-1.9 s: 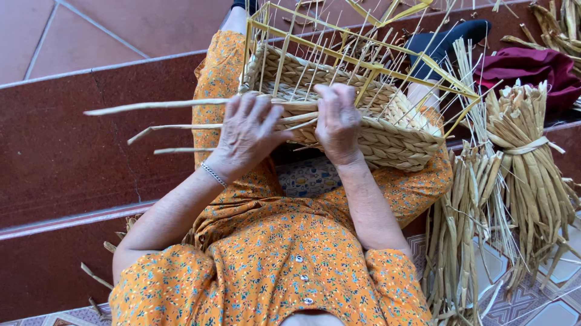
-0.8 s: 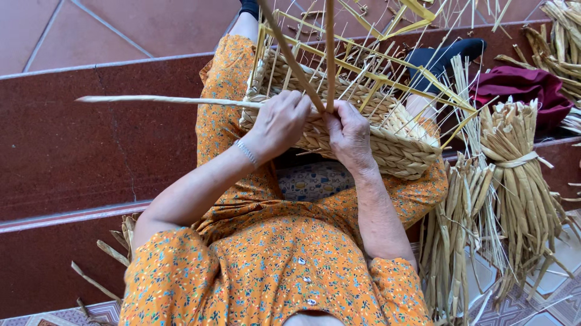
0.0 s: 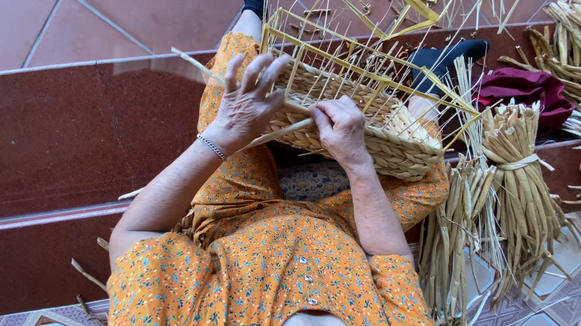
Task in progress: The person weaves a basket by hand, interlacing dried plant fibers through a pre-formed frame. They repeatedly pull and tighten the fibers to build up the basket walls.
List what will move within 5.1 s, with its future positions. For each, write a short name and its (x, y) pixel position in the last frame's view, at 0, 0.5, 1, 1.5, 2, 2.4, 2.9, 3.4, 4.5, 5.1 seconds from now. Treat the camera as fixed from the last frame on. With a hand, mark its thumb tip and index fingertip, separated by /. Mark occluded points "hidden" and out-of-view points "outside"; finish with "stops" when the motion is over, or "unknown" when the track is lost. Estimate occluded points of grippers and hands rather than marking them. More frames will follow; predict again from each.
partly woven basket with frame and trailing fiber ends: (352, 112) (353, 111) (351, 111) (349, 108) (350, 110) (351, 112) (351, 114) (349, 114) (330, 110) (341, 111)
left hand: (281, 108)/(278, 97) (274, 121)/(271, 113) (302, 92)/(298, 88) (276, 107)/(275, 94) (254, 120)/(251, 111) (273, 101)/(280, 91) (284, 114)/(279, 110) (268, 97)/(250, 89) (250, 76)/(242, 75) (324, 139)/(331, 121)
right hand: (313, 110)/(316, 107) (308, 102)/(303, 93) (311, 108)/(310, 102) (298, 108)/(295, 101) (296, 96)/(292, 88) (294, 102)/(296, 97) (293, 100)/(292, 91) (292, 94)/(294, 96) (451, 198)/(458, 199) (374, 155)/(378, 148)

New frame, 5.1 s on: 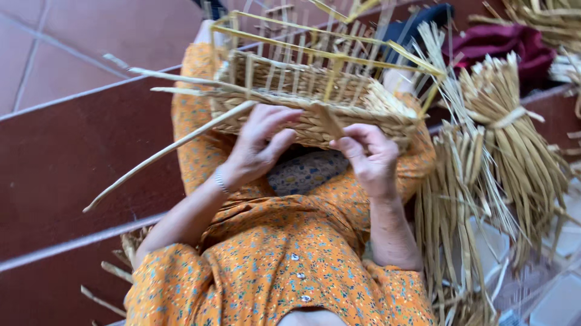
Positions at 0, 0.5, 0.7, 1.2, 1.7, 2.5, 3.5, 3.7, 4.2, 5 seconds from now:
wide dried plant fiber strip: (350, 145) (305, 137) (291, 126) (252, 129) (229, 121) (228, 136) (245, 163) (240, 152) (279, 138) (290, 133)
left hand: (290, 131)/(293, 111) (216, 114)/(207, 90) (209, 123)/(193, 92) (259, 127)/(266, 123) (238, 128)/(239, 113) (240, 142)/(237, 130) (272, 154)/(270, 146) (262, 142)/(264, 132) (266, 146)/(275, 156) (240, 174)/(227, 157)
right hand: (345, 138)/(349, 131) (292, 135)/(290, 125) (291, 129)/(294, 123) (288, 132)/(285, 119) (292, 150)/(284, 143) (285, 153)/(280, 154) (279, 151)/(280, 146) (280, 136)/(283, 118) (370, 61)/(351, 63) (422, 30)/(397, 40)

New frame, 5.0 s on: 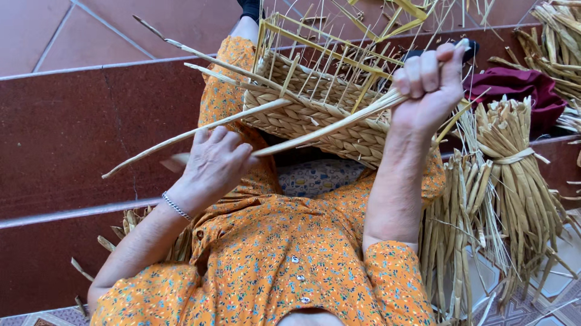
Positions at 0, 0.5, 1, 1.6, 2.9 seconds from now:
wide dried plant fiber strip: (322, 132) (313, 131) (329, 136) (249, 105) (204, 75)
left hand: (265, 164)/(255, 145) (348, 113)/(342, 132) (310, 154)/(306, 172) (197, 114)/(182, 67) (289, 107)/(277, 98)
right hand: (470, 54)/(444, 59) (389, 59)/(367, 71) (463, 27)/(449, 32) (350, 81)/(354, 75) (292, 94)/(296, 93)

